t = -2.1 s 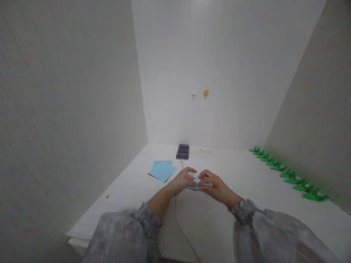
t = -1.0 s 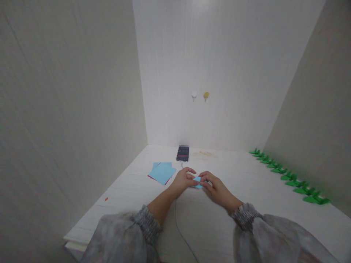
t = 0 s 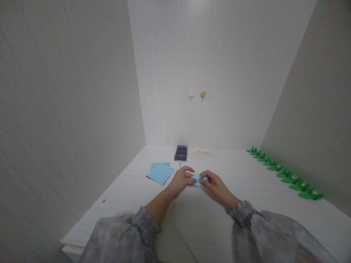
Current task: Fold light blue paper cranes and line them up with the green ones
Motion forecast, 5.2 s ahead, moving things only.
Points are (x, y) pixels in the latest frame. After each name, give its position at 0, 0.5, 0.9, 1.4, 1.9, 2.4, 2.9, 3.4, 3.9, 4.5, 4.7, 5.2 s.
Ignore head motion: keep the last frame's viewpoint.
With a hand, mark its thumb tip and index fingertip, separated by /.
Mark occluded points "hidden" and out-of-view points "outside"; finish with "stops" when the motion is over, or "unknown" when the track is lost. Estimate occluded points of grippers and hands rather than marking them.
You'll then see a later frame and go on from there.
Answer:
light blue folded paper crane: (197, 180) (199, 180) (198, 180) (197, 178) (199, 182) (197, 188) (197, 185) (198, 188) (199, 182) (195, 183) stops
left hand: (198, 181)/(194, 172) (200, 184)/(195, 174) (198, 185)/(193, 173) (197, 183)/(191, 172) (198, 187)/(193, 175) (197, 185)/(194, 175) (197, 186)/(194, 175) (197, 189)/(193, 176) (198, 185)/(198, 180) (197, 180)/(194, 172) (195, 183)/(193, 172) (196, 185)/(193, 173)
right hand: (201, 180)/(201, 180) (200, 181)/(203, 175) (201, 181)/(203, 172) (200, 182)/(200, 170) (202, 185)/(201, 171) (201, 188)/(200, 173) (198, 184)/(197, 176) (202, 182)/(198, 177) (199, 183)/(199, 184) (200, 183)/(197, 183) (199, 185)/(196, 184) (199, 186)/(197, 186)

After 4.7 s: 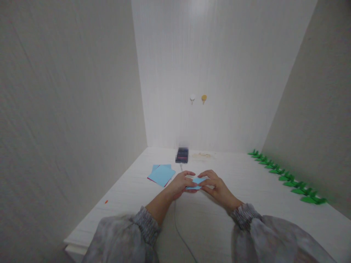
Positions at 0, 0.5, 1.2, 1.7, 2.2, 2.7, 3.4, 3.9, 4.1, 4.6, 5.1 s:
left hand: (197, 186)/(195, 175) (198, 189)/(195, 176) (198, 191)/(196, 176) (199, 191)/(196, 176) (197, 192)/(195, 177) (198, 189)/(192, 175) (198, 190)/(192, 176) (200, 192)/(195, 178) (199, 195)/(196, 180) (200, 190)/(198, 181) (198, 184)/(196, 178)
right hand: (201, 188)/(198, 188) (200, 189)/(199, 190) (201, 187)/(203, 188) (201, 189)/(203, 187) (201, 188)/(205, 179) (202, 188)/(203, 178) (202, 189)/(203, 178) (199, 189)/(197, 182) (200, 189)/(199, 181) (201, 185)/(201, 182) (200, 185)/(201, 186)

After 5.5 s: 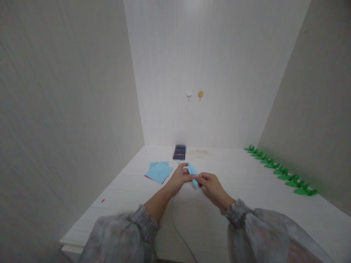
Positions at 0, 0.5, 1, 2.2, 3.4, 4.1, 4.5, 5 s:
left hand: (196, 176)/(190, 166) (195, 183)/(192, 170) (193, 180)/(193, 175) (195, 185)/(197, 177) (194, 180)/(194, 179) (193, 176)/(191, 176) (194, 179)/(192, 177) (194, 181)/(192, 178)
right hand: (195, 176)/(197, 183) (197, 177)/(198, 176) (197, 183)/(194, 181) (197, 183)/(196, 185) (199, 177)/(197, 180) (197, 176)/(198, 178) stops

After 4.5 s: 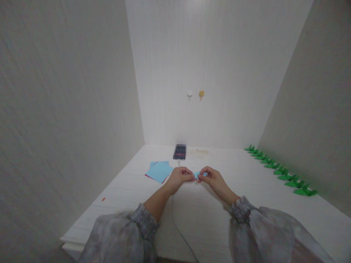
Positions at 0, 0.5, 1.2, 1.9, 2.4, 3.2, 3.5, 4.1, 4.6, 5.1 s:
light blue folded paper crane: (196, 175) (197, 175) (199, 175) (198, 174) (198, 176) (197, 178) (198, 177) (199, 179) (201, 181) (200, 182)
left hand: (195, 177)/(193, 175) (196, 179)/(193, 176) (196, 180)/(191, 171) (198, 178)/(190, 170) (197, 180)/(189, 172) (197, 184)/(190, 173) (197, 186)/(192, 174) (199, 186)/(191, 174) stops
right hand: (199, 175)/(201, 175) (199, 177)/(201, 175) (199, 178)/(202, 171) (199, 176)/(202, 169) (198, 178)/(202, 168) (200, 178)/(203, 167) (201, 178)/(204, 166) (200, 176)/(201, 167) stops

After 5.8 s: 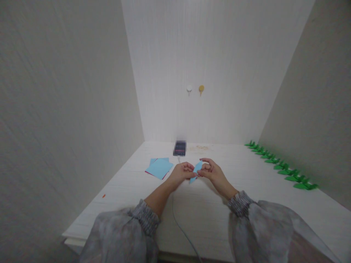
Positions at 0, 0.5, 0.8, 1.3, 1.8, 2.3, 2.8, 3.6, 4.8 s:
left hand: (198, 175)/(194, 169) (197, 172)/(195, 172) (198, 175)/(197, 175) (198, 175)/(198, 176) (199, 178)/(198, 177) (195, 167)/(194, 168) (196, 170)/(194, 170) (196, 171)/(193, 164) (196, 170)/(193, 163)
right hand: (198, 171)/(200, 161) (199, 170)/(198, 168) (199, 170)/(198, 173) (202, 166)/(198, 171) (201, 166)/(201, 174) (198, 170)/(197, 173) (199, 170)/(199, 174) (200, 170)/(201, 164) (199, 169)/(200, 167)

